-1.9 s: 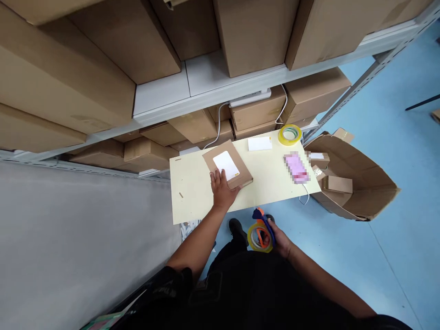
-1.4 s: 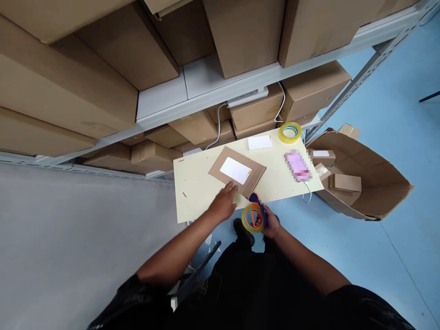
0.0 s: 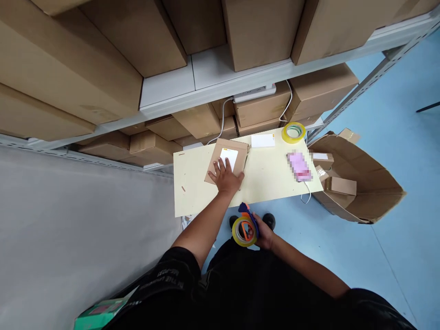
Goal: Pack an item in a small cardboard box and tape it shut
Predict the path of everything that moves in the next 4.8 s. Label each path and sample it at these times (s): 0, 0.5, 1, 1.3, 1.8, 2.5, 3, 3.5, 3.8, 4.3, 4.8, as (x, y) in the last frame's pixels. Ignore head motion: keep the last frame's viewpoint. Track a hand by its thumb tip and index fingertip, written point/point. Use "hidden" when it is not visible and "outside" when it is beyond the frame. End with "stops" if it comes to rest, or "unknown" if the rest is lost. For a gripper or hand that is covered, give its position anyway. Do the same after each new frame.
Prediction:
small cardboard box: (228, 162) (232, 170) (221, 166) (221, 167) (222, 168) (224, 158) (229, 158) (228, 158) (226, 156) (241, 164) (241, 165)
orange and blue tape dispenser: (245, 227) (235, 219) (248, 212) (256, 194) (260, 178) (277, 201) (235, 201) (243, 200) (273, 208) (267, 209) (260, 210)
left hand: (242, 173)/(227, 158) (226, 191)/(227, 170) (233, 186)/(217, 170) (228, 195)/(225, 169) (230, 186)/(224, 166) (232, 172)/(222, 154) (235, 175)/(224, 160) (223, 184)/(223, 161) (228, 179)/(222, 159) (243, 192)/(241, 173) (245, 177)/(238, 158)
right hand: (251, 212)/(244, 221) (238, 205)/(232, 212) (256, 196)/(249, 202) (261, 182)/(255, 187) (265, 168)/(258, 173) (278, 188)/(273, 193) (242, 191)/(233, 195) (249, 190)/(243, 196) (279, 198)/(271, 204) unknown

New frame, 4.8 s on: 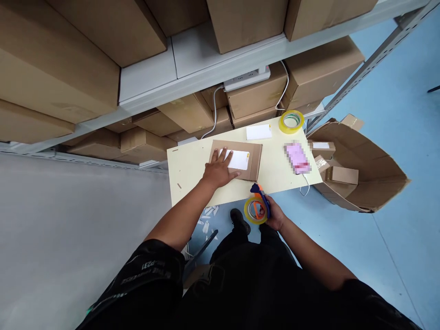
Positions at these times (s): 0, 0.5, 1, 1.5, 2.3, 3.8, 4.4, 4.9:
small cardboard box: (236, 160) (221, 161) (221, 162) (215, 151) (215, 153) (212, 159) (213, 176) (204, 167)
orange and blue tape dispenser: (257, 205) (255, 185) (249, 165) (261, 199) (268, 216) (265, 173) (270, 173) (270, 173)
left hand: (240, 173)/(232, 152) (232, 175)/(230, 156) (218, 190)/(223, 165) (229, 176)/(222, 150) (230, 176)/(223, 150) (234, 173)/(219, 153) (194, 161)/(186, 154) (191, 179)/(186, 165)
right hand: (264, 195)/(258, 201) (260, 174)/(255, 180) (253, 155)/(246, 161) (261, 185)/(257, 192) (274, 200)/(263, 210) (258, 179)/(263, 179) (235, 172)/(237, 178) (229, 181)/(234, 162)

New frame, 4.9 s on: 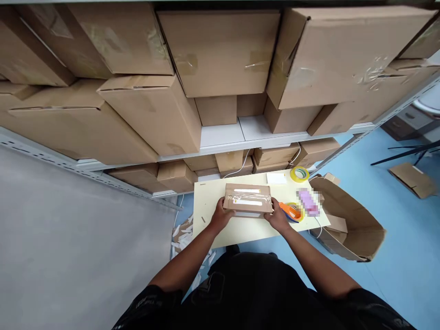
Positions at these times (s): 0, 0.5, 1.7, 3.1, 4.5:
left hand: (233, 210)/(226, 197) (226, 217)/(226, 210) (225, 205)/(222, 204) (230, 188)/(228, 184) (233, 190)/(233, 186)
right hand: (265, 214)/(267, 198) (273, 212)/(273, 200) (271, 182)/(271, 179) (284, 170)/(283, 173) (273, 176)/(273, 179)

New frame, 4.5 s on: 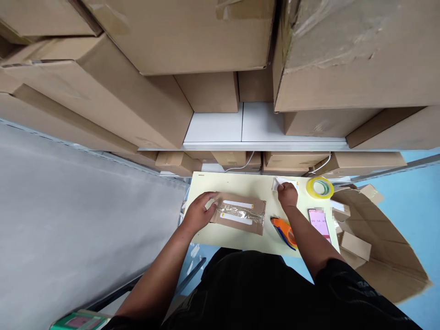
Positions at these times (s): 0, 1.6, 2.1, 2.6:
white label sheet: (283, 184) (326, 197) (316, 199) (231, 233)
left hand: (215, 202)/(219, 196) (292, 193)/(297, 181) (303, 175)/(304, 190) (226, 212)/(223, 217)
right hand: (280, 186)/(280, 189) (333, 204)/(334, 214) (322, 217)/(317, 216) (252, 247)/(242, 245)

